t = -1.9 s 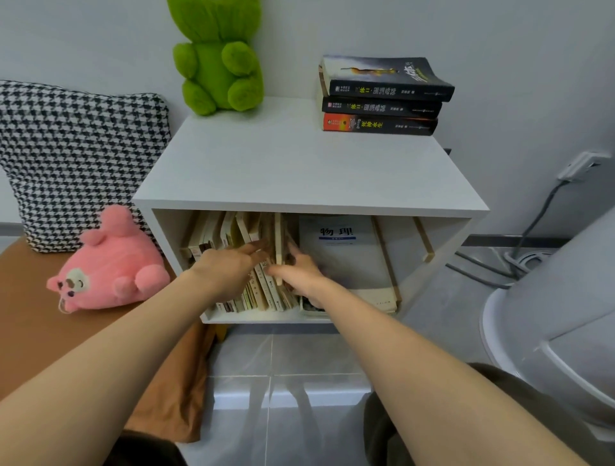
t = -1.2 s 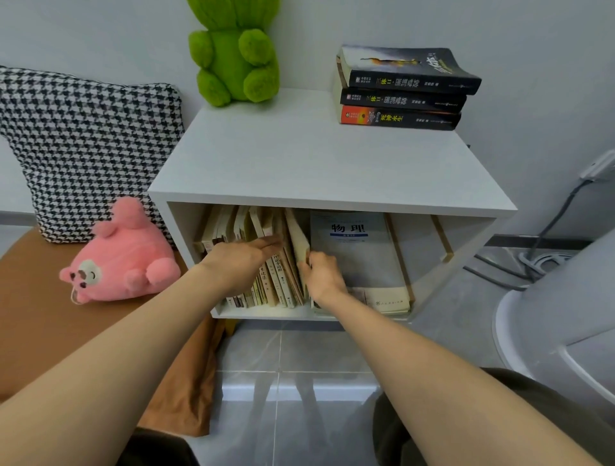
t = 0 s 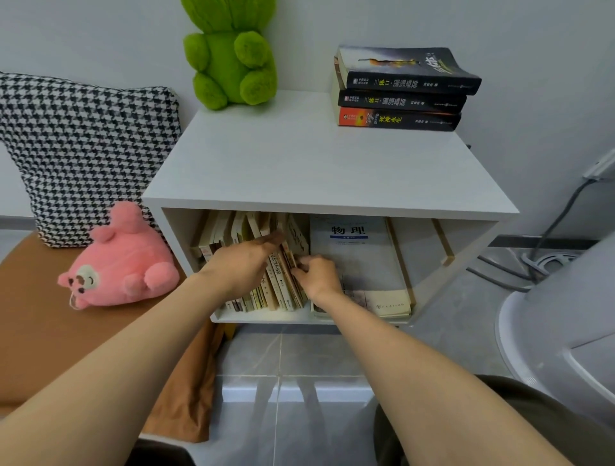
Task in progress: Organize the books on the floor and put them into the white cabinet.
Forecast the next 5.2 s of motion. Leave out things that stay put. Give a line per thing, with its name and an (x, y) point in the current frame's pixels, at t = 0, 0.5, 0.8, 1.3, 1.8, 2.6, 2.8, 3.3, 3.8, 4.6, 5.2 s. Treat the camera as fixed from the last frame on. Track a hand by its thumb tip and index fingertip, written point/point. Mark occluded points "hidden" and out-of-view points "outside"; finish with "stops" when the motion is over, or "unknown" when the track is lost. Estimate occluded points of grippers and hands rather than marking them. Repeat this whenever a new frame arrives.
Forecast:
thin cream paperback books: (296, 248) (296, 249) (298, 253) (311, 271) stops
left hand: (262, 257)/(285, 228) (253, 260)/(287, 223) (259, 266)/(289, 231) (310, 257)/(320, 221) (538, 194)/(544, 132) unknown
right hand: (293, 269)/(290, 266) (292, 268)/(292, 271) (299, 288)/(298, 266) (357, 272)/(344, 248) outside unknown

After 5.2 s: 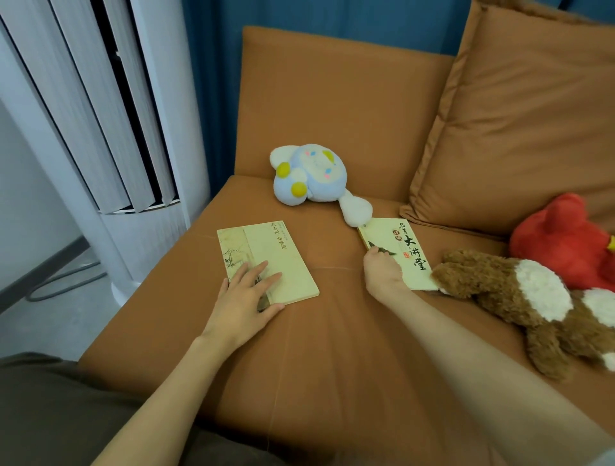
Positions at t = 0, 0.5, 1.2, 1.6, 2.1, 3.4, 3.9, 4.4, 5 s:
pale green book with ink drawing: (267, 263) (242, 275) (256, 311) (198, 198) (195, 210) outside outside outside outside
pale green book with mountain and calligraphy title: (400, 252) (281, 253) (253, 260) (239, 208) (227, 218) hidden hidden hidden outside
left hand: (284, 301)/(280, 269) (214, 265)/(213, 245) (237, 281)/(222, 247) (221, 251)/(193, 204) (216, 248)/(181, 209) unknown
right hand: (380, 275)/(380, 251) (260, 289)/(255, 258) (279, 274)/(297, 241) (273, 242)/(283, 202) (263, 221)/(275, 192) outside outside outside outside

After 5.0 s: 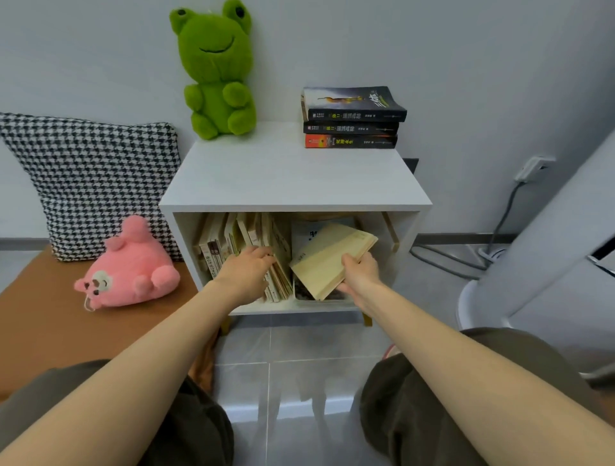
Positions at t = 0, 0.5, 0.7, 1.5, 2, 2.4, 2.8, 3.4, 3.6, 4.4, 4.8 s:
thin cream paperback books: (280, 255) (280, 255) (280, 255) (270, 243) (264, 242) (264, 244) hidden hidden hidden hidden hidden
pale green book with ink drawing: (332, 259) (309, 253) (303, 250) (306, 249) (296, 249) (287, 252) (273, 250) (280, 247) (275, 247) (280, 255) (281, 256)
pale green book with mountain and calligraphy title: (346, 269) (320, 261) (314, 258) (320, 258) (306, 256) (292, 252) (279, 251) (284, 246) (280, 247) (285, 253) (285, 254)
left hand: (266, 278)/(277, 250) (247, 267)/(275, 241) (245, 266)/(276, 237) (247, 258)/(274, 241) (238, 257)/(272, 240) (235, 268)/(271, 242) (238, 266)/(264, 247) (236, 259)/(272, 240) (238, 261)/(271, 240) (227, 266)/(264, 239) (251, 261)/(272, 231)
right hand: (343, 258)/(344, 252) (314, 256)/(320, 247) (308, 248)/(324, 230) (309, 256)/(319, 247) (296, 256)/(297, 256) (273, 240)/(294, 231) (261, 284)/(278, 253) (276, 256)/(280, 260) (270, 259)/(276, 255) (280, 274)/(277, 258) (282, 278)/(282, 267)

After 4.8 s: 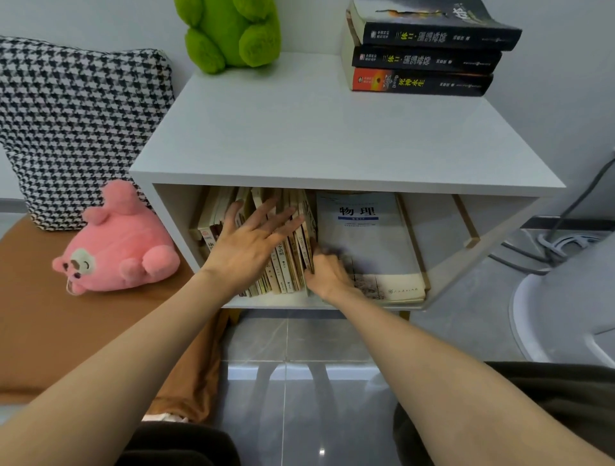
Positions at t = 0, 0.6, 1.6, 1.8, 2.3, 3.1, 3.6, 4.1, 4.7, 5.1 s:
pale green book with ink drawing: (307, 240) (307, 240) (306, 240) (307, 240) (309, 241) (308, 238) (324, 232) (344, 234) (344, 236) (327, 233)
pale green book with mountain and calligraphy title: (311, 238) (312, 239) (311, 239) (311, 238) (315, 241) (315, 238) (334, 230) (356, 249) (353, 250) (336, 241)
left hand: (269, 250)/(299, 211) (285, 233)/(298, 199) (286, 235)/(295, 199) (288, 231)/(298, 194) (271, 236)/(296, 195) (263, 240)/(295, 208) (256, 239)/(296, 209) (292, 267)/(295, 246) (301, 271)/(307, 242) unknown
right hand: (306, 269)/(306, 253) (304, 270)/(306, 264) (307, 280)/(307, 250) (305, 278)/(306, 253) (327, 269)/(321, 246) (311, 269)/(314, 248) (323, 232)/(331, 232) (369, 214)/(370, 229) (372, 210)/(370, 224) (330, 217)/(335, 228)

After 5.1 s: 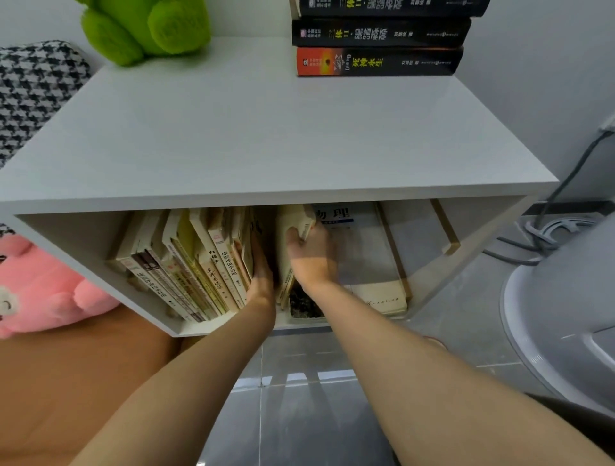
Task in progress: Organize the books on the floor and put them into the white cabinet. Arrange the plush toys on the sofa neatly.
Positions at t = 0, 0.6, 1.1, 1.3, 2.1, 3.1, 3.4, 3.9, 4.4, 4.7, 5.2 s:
pale green book with ink drawing: (289, 245) (295, 253) (287, 251) (275, 245) (261, 251) hidden hidden hidden hidden hidden hidden
pale green book with mountain and calligraphy title: (297, 255) (304, 267) (295, 260) (281, 243) (267, 251) (268, 262) (268, 262) (268, 262) (268, 262) hidden hidden
right hand: (290, 227)/(295, 240) (299, 252)/(296, 269) (290, 243)/(292, 245) (264, 239)/(273, 228) (250, 277)/(264, 231) (305, 290)/(288, 240) (395, 250)/(354, 156) unknown

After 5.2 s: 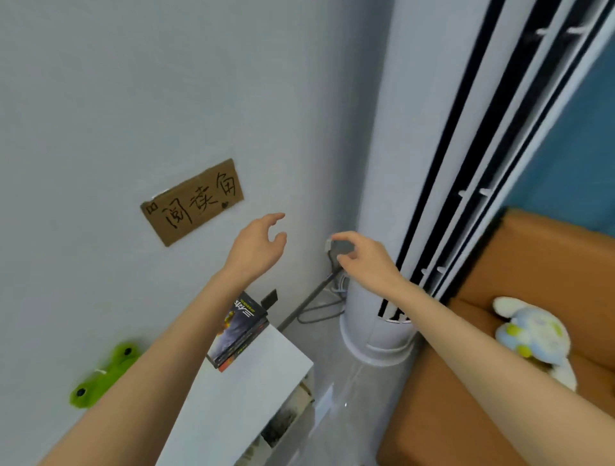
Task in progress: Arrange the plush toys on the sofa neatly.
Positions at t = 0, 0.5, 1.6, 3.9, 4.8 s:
left hand: (283, 230)/(282, 210) (514, 319)/(512, 278) unknown
right hand: (344, 257)/(332, 239) outside/(606, 357) unknown

